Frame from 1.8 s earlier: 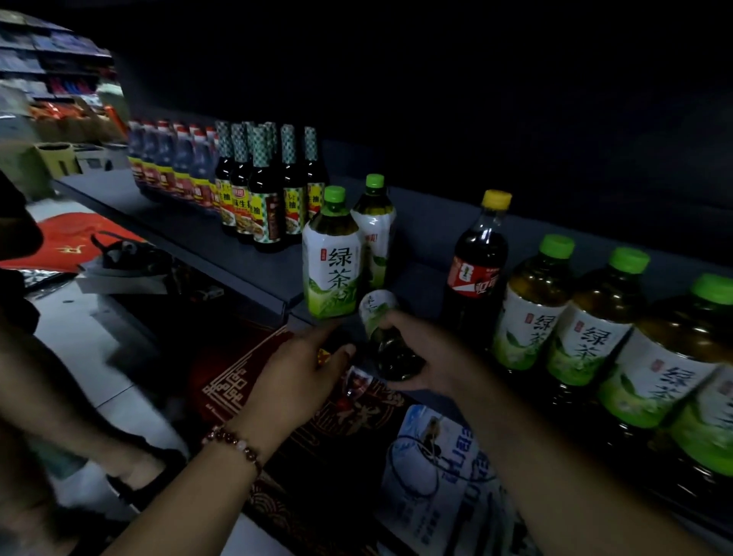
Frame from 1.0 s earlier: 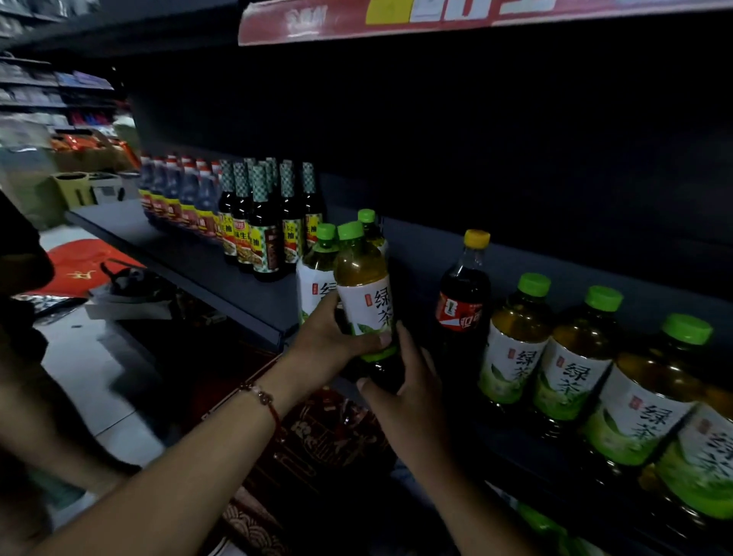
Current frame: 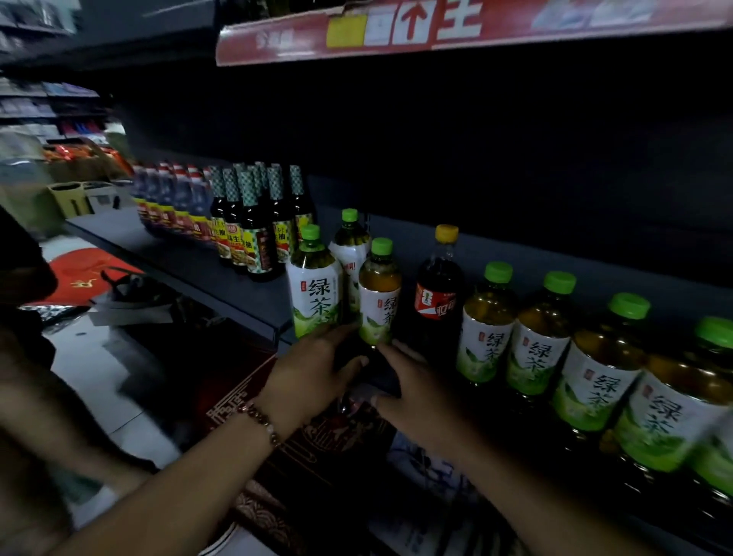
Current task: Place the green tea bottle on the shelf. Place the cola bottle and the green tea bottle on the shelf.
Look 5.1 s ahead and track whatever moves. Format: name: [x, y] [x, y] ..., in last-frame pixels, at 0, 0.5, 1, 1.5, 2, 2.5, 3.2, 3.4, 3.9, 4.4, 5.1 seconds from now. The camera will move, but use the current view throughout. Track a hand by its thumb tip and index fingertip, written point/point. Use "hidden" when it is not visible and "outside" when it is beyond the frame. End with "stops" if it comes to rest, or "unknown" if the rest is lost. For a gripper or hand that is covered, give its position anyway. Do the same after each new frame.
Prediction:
green tea bottle: [378, 304] [378, 304] [378, 304] [378, 304] [378, 304] [378, 304] [361, 291] [371, 289] [284, 327] [266, 325] [281, 113]
yellow-capped cola bottle: hidden outside outside outside outside [268, 180] [396, 304] [405, 328] [396, 304] [375, 291] [372, 276]
left hand: [366, 357]/[360, 318] [315, 92]/outside outside outside outside [275, 148]/[288, 157] [390, 308]/[369, 246] [399, 301]/[367, 260] [301, 326]/[269, 292] [279, 318]/[250, 291] [300, 80]/[259, 22]
right hand: [368, 388]/[371, 336] [422, 93]/[398, 4] outside outside unknown

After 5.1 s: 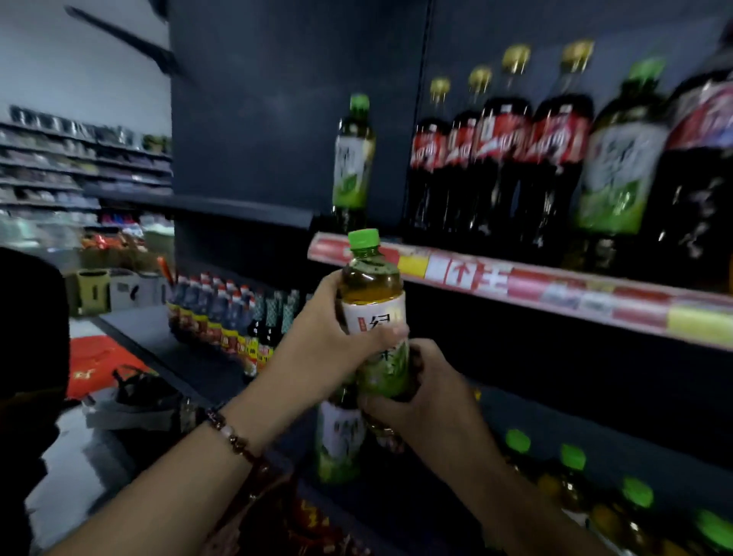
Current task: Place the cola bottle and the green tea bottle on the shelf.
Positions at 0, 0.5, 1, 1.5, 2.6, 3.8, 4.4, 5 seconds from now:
green tea bottle: [377, 332] [388, 140] [392, 165] [393, 167] [390, 197] stops
green tea bottle: [515, 456] [515, 456] [515, 456] [515, 456] [515, 456] [515, 456] [512, 504] [448, 517]
yellow-capped cola bottle: [427, 158] [427, 158] [427, 158] [430, 170] [468, 32] [491, 532] [576, 554] outside
left hand: [400, 326]/[370, 278] [411, 139]/[378, 99] [405, 162]/[377, 135] [406, 165]/[368, 119] [504, 56]/outside [514, 502]/[482, 464] [532, 501]/[517, 420] [467, 522]/[434, 457]
right hand: [357, 400]/[386, 355] [392, 172]/[406, 153] [434, 90]/[435, 65] [419, 109]/[428, 97] outside outside/[486, 546] outside outside

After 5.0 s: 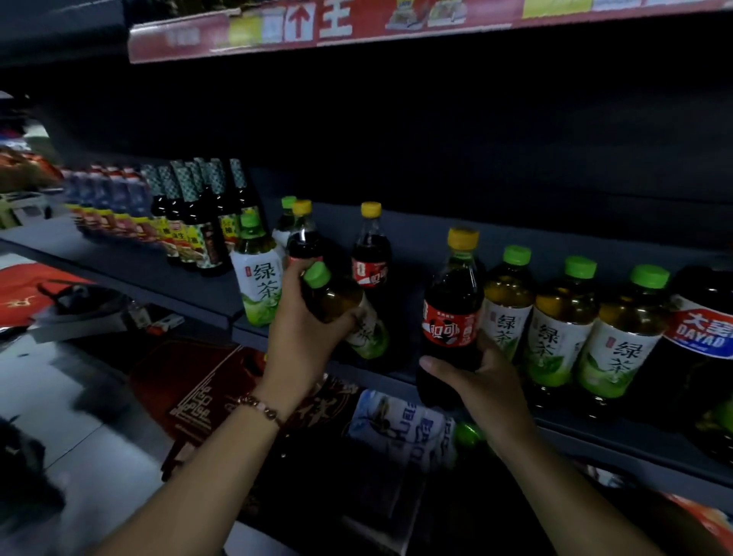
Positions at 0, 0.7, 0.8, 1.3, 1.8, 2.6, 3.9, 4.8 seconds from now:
green tea bottle: [347, 315] [276, 325] [282, 324] [292, 308] [182, 6] outside outside outside
yellow-capped cola bottle: [451, 321] [407, 283] [401, 283] [392, 280] stops
left hand: [360, 313]/[323, 263] [279, 316]/[232, 277] [282, 315]/[236, 275] [294, 284]/[245, 226] outside outside outside unknown
right hand: [422, 360]/[442, 327] [382, 311]/[407, 295] [379, 311]/[403, 294] [337, 334]/[352, 293] [163, 91]/[208, 45] outside outside unknown

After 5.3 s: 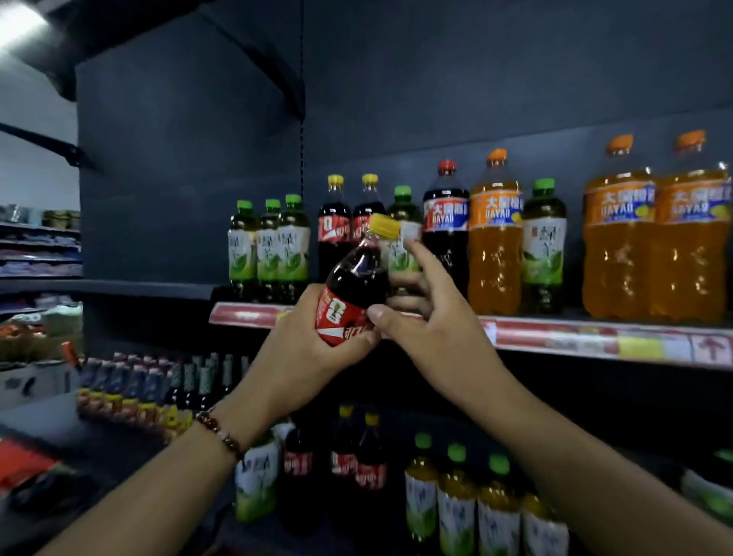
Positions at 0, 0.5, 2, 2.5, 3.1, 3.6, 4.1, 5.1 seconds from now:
green tea bottle: [421, 495] [421, 495] [324, 523] [306, 532] [304, 389] [286, 243] [284, 236] [331, 251]
yellow-capped cola bottle: [349, 304] [396, 457] [416, 498] [403, 483] [403, 475] [403, 467] stops
yellow-capped cola bottle: [333, 229] [333, 229] [333, 229] [333, 229] [333, 229] [333, 229] [331, 238] [369, 271]
left hand: [380, 332]/[354, 300] [413, 451]/[403, 437] [335, 520]/[305, 465] [309, 518]/[277, 470] [301, 362]/[270, 310] [293, 232]/[267, 179] [287, 230]/[261, 179] [340, 242]/[311, 200]
right hand: [370, 306]/[400, 230] [376, 504]/[387, 474] [391, 530]/[407, 501] [380, 519]/[403, 493] [281, 427]/[297, 391] [286, 248]/[294, 236] [306, 192]/[329, 196] [362, 203]/[366, 208]

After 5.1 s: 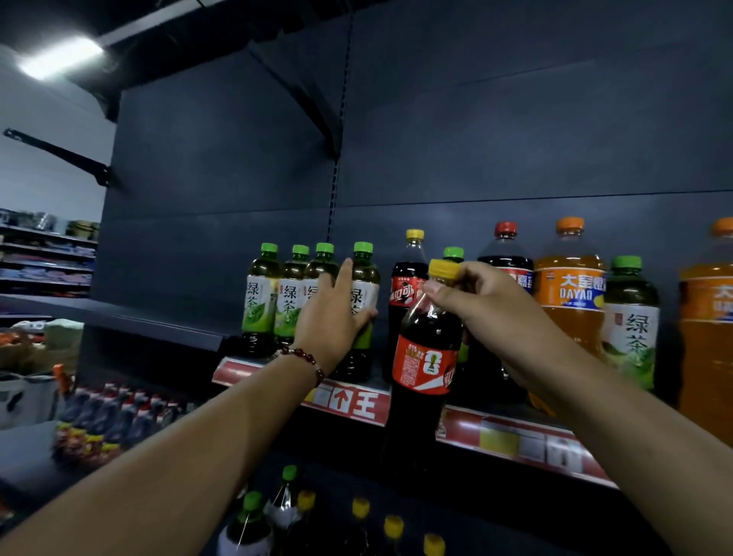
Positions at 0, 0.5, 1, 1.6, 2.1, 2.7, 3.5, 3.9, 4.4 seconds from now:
green tea bottle: [360, 310] [347, 300] stops
green tea bottle: outside outside outside outside outside outside outside [404, 367] [354, 289]
yellow-capped cola bottle: [425, 365] [436, 499] outside outside outside outside outside outside outside
yellow-capped cola bottle: [408, 292] [408, 292] [408, 292] [408, 292] [408, 292] [408, 292] [408, 292] [408, 292] [405, 307]
left hand: [377, 307]/[348, 255] [410, 453]/[415, 436] outside outside outside outside outside/[500, 550] [446, 362]/[399, 312] [382, 289]/[345, 235]
right hand: [423, 278]/[425, 282] [422, 391]/[423, 393] outside/[441, 547] outside outside/[529, 526] outside outside/[560, 519] [379, 453]/[404, 390] [396, 239]/[416, 228]

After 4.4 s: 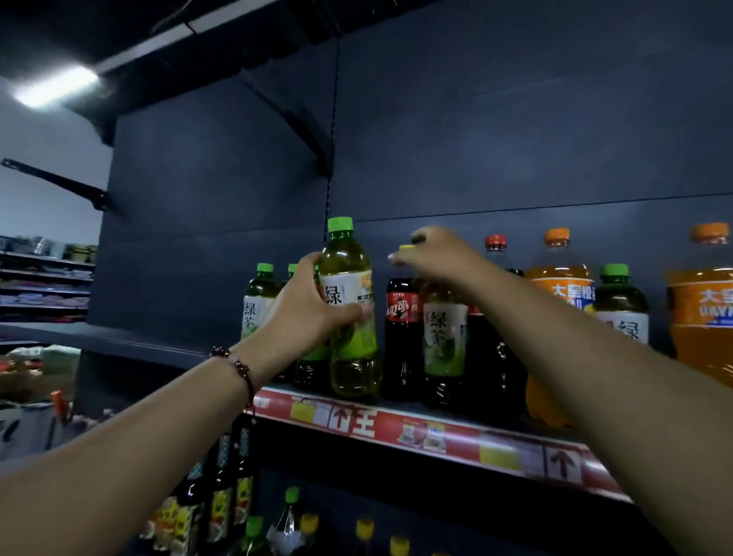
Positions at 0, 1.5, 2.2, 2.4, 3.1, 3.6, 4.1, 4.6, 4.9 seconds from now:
green tea bottle: [348, 307] [389, 330] stops
yellow-capped cola bottle: [402, 321] [504, 319] [489, 451] [483, 517] outside outside outside outside outside
left hand: [375, 307]/[337, 256] [419, 336]/[376, 280] [472, 446]/[470, 396] outside/[494, 463] outside outside outside outside outside
right hand: [387, 258]/[407, 245] [533, 278]/[540, 253] [495, 402]/[499, 377] [494, 474]/[494, 439] outside outside outside outside outside

